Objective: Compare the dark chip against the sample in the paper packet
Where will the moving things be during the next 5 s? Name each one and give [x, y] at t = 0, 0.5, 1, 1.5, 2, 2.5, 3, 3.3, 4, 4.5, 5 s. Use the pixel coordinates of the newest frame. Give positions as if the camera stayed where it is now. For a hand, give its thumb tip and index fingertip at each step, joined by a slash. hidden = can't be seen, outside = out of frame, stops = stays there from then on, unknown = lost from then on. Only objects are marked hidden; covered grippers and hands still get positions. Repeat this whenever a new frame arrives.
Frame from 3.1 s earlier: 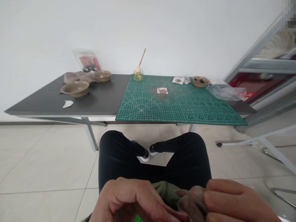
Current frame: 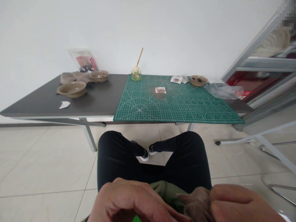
small dark round chip: hidden hidden [149, 187] [94, 121] [97, 100] [152, 80] [175, 82] [173, 80] [160, 91] stops
small brown cloth: hidden [197, 204] [200, 150] [118, 82] [109, 92] [104, 90] stops

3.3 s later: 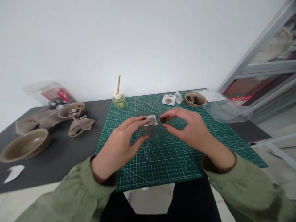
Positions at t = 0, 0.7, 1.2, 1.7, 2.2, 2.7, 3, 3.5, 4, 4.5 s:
small dark round chip: [163, 120] [151, 122] [151, 122] [151, 121] [150, 122] [151, 123] [150, 122] [151, 123] [153, 121] [150, 120]
right hand: [162, 125]/[158, 121] [151, 123]/[150, 122] stops

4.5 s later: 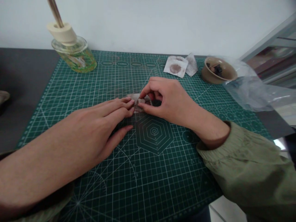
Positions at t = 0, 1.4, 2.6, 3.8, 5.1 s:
small dark round chip: [142, 101] [137, 115] [137, 116] [142, 105] [141, 108]
left hand: [130, 128]/[139, 113] [132, 116]/[132, 113] [127, 114]/[127, 112] [130, 121]/[135, 104] [129, 123]/[138, 108]
right hand: [140, 105]/[141, 104] [142, 136]/[139, 107] [140, 141]/[135, 103] [142, 106]/[141, 103] [141, 108]/[141, 106]

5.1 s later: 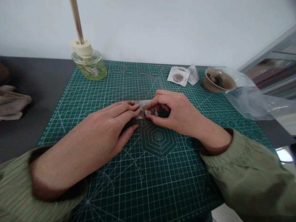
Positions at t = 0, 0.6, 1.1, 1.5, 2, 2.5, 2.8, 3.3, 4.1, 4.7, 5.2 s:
small dark round chip: [148, 113] [145, 110] [152, 110] [147, 108] [150, 117] [144, 118] [144, 120] [145, 123] [146, 121] [145, 121] [147, 123]
left hand: [137, 126]/[145, 113] [137, 125]/[144, 113] [137, 125]/[144, 112] [140, 123]/[145, 107] [145, 120]/[147, 112] [138, 121]/[139, 119] [137, 120]/[141, 118] [138, 123]/[144, 121] [140, 122]/[146, 120] stops
right hand: [148, 113]/[148, 111] [148, 112]/[148, 111] [149, 112]/[149, 110] [145, 119]/[146, 109] [151, 132]/[150, 110] [172, 116]/[151, 111] [172, 133]/[146, 136] [172, 135]/[144, 140] [146, 128]/[150, 118] [169, 129]/[146, 134] [174, 126]/[145, 135]

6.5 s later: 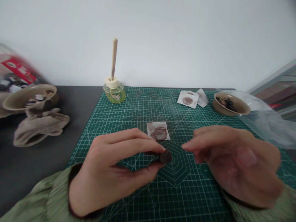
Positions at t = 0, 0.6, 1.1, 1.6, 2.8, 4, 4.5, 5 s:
small brown cloth: [41, 126] [41, 126] [36, 130] hidden outside outside [169, 178] [70, 114]
right hand: [234, 141]/[183, 150] [80, 130]/[77, 116] [32, 141]/[17, 133] unknown

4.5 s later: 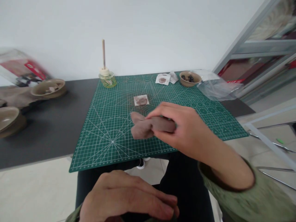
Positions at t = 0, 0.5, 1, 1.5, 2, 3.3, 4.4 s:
small dark round chip: [137, 197] [106, 194] [129, 93] [140, 91] [143, 94] [142, 101] [139, 93]
small brown cloth: [149, 126] [76, 99] [73, 101] stops
right hand: [156, 126]/[148, 125] [62, 85]/[73, 86] [130, 98]/[128, 91] [138, 92]/[138, 92] [141, 97]/[140, 95] [142, 102]/[142, 101] [139, 97]/[140, 92]

